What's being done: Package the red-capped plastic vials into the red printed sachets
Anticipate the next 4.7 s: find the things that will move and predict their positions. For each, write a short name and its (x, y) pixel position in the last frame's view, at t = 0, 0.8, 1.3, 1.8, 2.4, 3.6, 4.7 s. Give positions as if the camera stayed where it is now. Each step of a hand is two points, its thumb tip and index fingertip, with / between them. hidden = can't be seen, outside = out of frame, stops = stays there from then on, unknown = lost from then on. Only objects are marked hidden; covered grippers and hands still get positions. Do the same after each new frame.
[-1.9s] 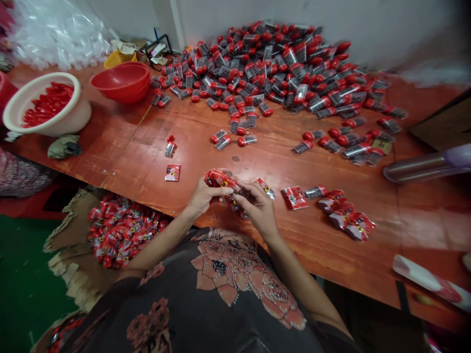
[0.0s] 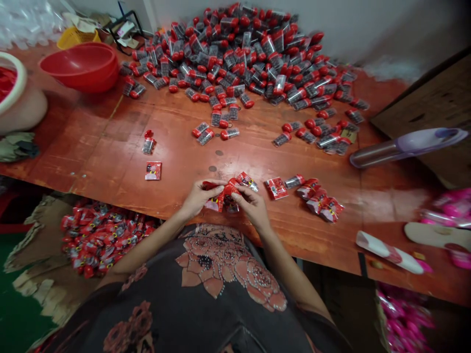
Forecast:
red printed sachet: (231, 187) (234, 189) (233, 188) (233, 189) (234, 190) (232, 194) (233, 204)
left hand: (224, 188)/(225, 182) (222, 190)/(220, 182) (224, 193)/(222, 180) (228, 198)/(228, 187) (226, 200)/(227, 185) (230, 201)/(225, 183) (228, 204)/(231, 195)
right hand: (233, 194)/(229, 187) (238, 200)/(243, 186) (246, 197)/(245, 192) (246, 198)/(245, 194) (247, 199)/(247, 196) (243, 206)/(243, 204) (240, 210)/(235, 213)

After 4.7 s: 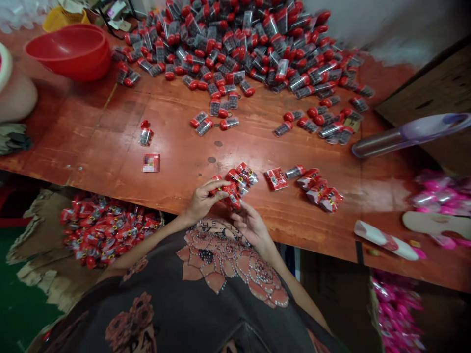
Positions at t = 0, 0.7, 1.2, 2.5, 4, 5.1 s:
red printed sachet: (232, 194) (232, 202) (231, 204) (231, 209) (259, 198) (259, 198)
red printed sachet: hidden hidden hidden hidden (210, 160) (199, 151)
bunch of red sachets: hidden hidden hidden hidden (199, 168) (185, 152)
left hand: (227, 194)/(230, 186) (228, 196)/(234, 188) (228, 202)/(234, 196) (224, 202)/(228, 194) (209, 163)/(204, 171) (192, 141)/(193, 154)
right hand: (239, 201)/(235, 203) (232, 201)/(231, 192) (235, 204)/(234, 195) (231, 205)/(230, 199) (212, 162)/(213, 151) (218, 160)/(212, 152)

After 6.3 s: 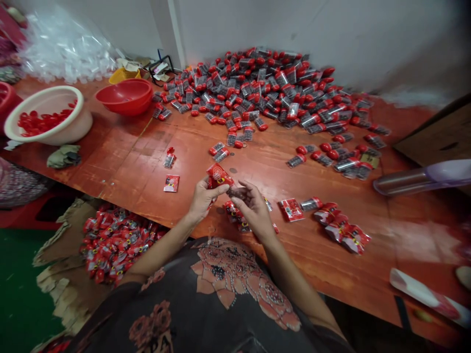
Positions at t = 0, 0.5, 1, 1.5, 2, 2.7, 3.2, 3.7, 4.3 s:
red printed sachet: (220, 176) (228, 182) (226, 186) (230, 191) (251, 201) hidden hidden hidden hidden
red printed sachet: hidden hidden hidden hidden hidden (204, 176) (204, 176) (199, 178) (214, 179)
bunch of red sachets: (210, 182) (219, 191) (217, 191) (221, 195) (215, 191) (195, 181) (193, 180) (188, 180) (200, 181)
red-capped plastic vial: (222, 155) (222, 155) (222, 155) (222, 155) (222, 155) (222, 155) (220, 161) (220, 166) (225, 188)
left hand: (230, 186)/(224, 182) (237, 192)/(234, 189) (237, 196)/(232, 195) (237, 196)/(231, 196) (226, 190)/(226, 183) (209, 180)/(207, 180) (205, 178)/(204, 177) (200, 177)/(200, 176) (214, 179)/(211, 178)
right hand: (235, 197)/(237, 182) (237, 199)/(239, 184) (238, 203)/(236, 185) (238, 202)/(236, 188) (258, 206)/(257, 198) (223, 169)/(217, 166) (220, 163)/(219, 160) (220, 167)/(223, 157) (225, 195)/(222, 180)

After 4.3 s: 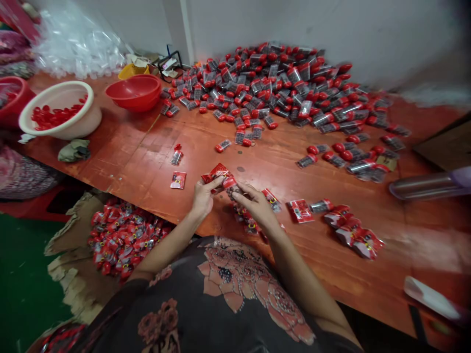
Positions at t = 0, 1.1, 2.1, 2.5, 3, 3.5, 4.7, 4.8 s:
red printed sachet: (222, 176) (214, 188) (219, 186) (227, 185) (226, 182) (228, 181) (240, 190) (243, 190)
bunch of red sachets: (208, 178) (203, 190) (210, 189) (211, 187) (212, 189) (214, 187) (228, 190) (228, 189)
red-capped plastic vial: (233, 186) (226, 196) hidden hidden hidden hidden hidden hidden
left hand: (223, 177)/(219, 175) (220, 190)/(213, 187) (232, 202)/(226, 181) (225, 184)/(221, 186) (235, 194)/(224, 185) (235, 193)/(229, 188) (246, 196)/(241, 192) (240, 189)/(238, 186)
right hand: (234, 193)/(230, 178) (230, 204)/(226, 188) (234, 206)/(232, 192) (237, 203)/(239, 185) (238, 204)/(239, 188) (237, 203)/(239, 193) (246, 202)/(245, 196) (252, 201)/(250, 198)

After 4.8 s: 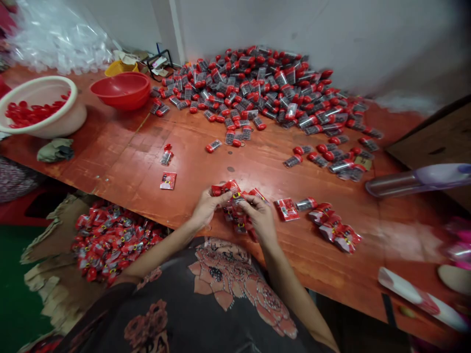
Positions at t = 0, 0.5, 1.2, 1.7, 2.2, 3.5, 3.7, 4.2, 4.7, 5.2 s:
bunch of red sachets: (217, 190) (207, 180) (195, 171) (205, 175) (212, 177) (223, 184) (226, 190) (230, 205) (226, 210) (226, 210)
red printed sachet: (168, 180) (168, 180) (168, 180) (168, 180) (168, 180) (168, 180) (168, 180) (168, 180) (171, 182) (183, 181)
red-capped plastic vial: (213, 146) (213, 146) (215, 165) (226, 177) (226, 184) hidden hidden hidden hidden hidden
red-capped plastic vial: (236, 143) (236, 143) (236, 143) (236, 143) (236, 143) (236, 143) (236, 143) (236, 143) (236, 163) (240, 172)
left hand: (229, 191)/(227, 187) (211, 175)/(217, 172) (197, 168)/(198, 171) (205, 171)/(204, 174) (209, 173)/(208, 174) (231, 192)/(222, 174) (230, 191)/(224, 177) (235, 212)/(233, 198) (173, 185)/(166, 180) (189, 183)/(184, 182)
right hand: (240, 202)/(239, 199) (214, 184)/(212, 173) (217, 166)/(214, 165) (229, 185)/(227, 176) (228, 191)/(226, 179) (233, 199)/(232, 185) (234, 201)/(233, 192) (252, 156)/(244, 150) (237, 164)/(236, 164) (218, 176)/(214, 170)

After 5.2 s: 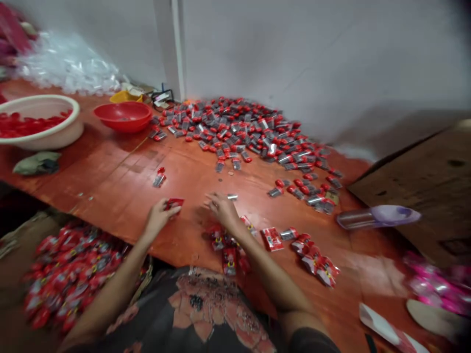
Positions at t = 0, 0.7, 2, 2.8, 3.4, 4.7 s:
red printed sachet: (174, 204) (144, 273) hidden hidden hidden hidden
red-capped plastic vial: (230, 197) (230, 197) (230, 197) (224, 197) (214, 208) hidden
stack of red sachets: hidden hidden (191, 215) (191, 201) (191, 200) (202, 210)
left hand: (180, 206)/(175, 205) (104, 251)/(101, 245) (201, 220)/(203, 216) (201, 198)/(199, 200) (205, 199)/(200, 198) (220, 221)/(216, 216)
right hand: (209, 201)/(206, 195) (146, 261)/(152, 267) (206, 213)/(207, 208) (225, 201)/(222, 195) (215, 215)/(212, 204) (217, 222)/(215, 210)

